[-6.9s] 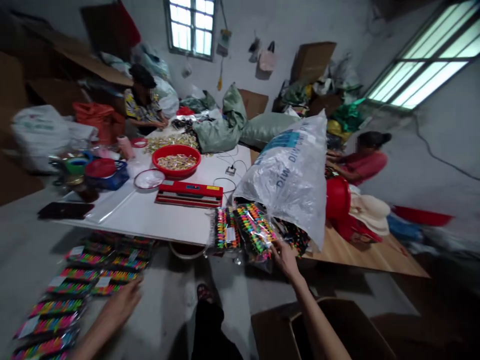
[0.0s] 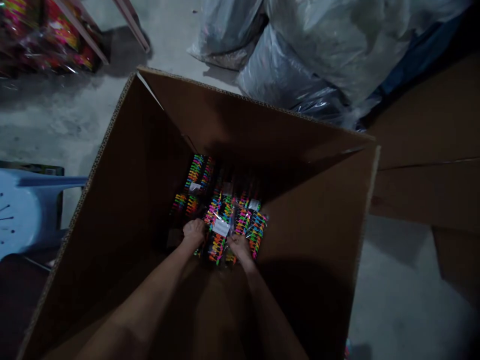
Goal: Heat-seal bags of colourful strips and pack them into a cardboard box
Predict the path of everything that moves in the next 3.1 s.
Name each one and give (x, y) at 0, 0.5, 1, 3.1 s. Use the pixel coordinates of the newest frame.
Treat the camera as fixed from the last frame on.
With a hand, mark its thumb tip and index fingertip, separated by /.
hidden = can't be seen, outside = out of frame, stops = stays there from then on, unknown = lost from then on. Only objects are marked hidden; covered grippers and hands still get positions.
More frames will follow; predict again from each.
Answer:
left hand: (200, 230)/(202, 231) (197, 227)/(197, 225) (205, 224)/(203, 222) (211, 231)/(211, 221)
right hand: (229, 238)/(231, 247) (234, 239)/(236, 244) (233, 239)/(236, 243) (230, 231)/(231, 224)

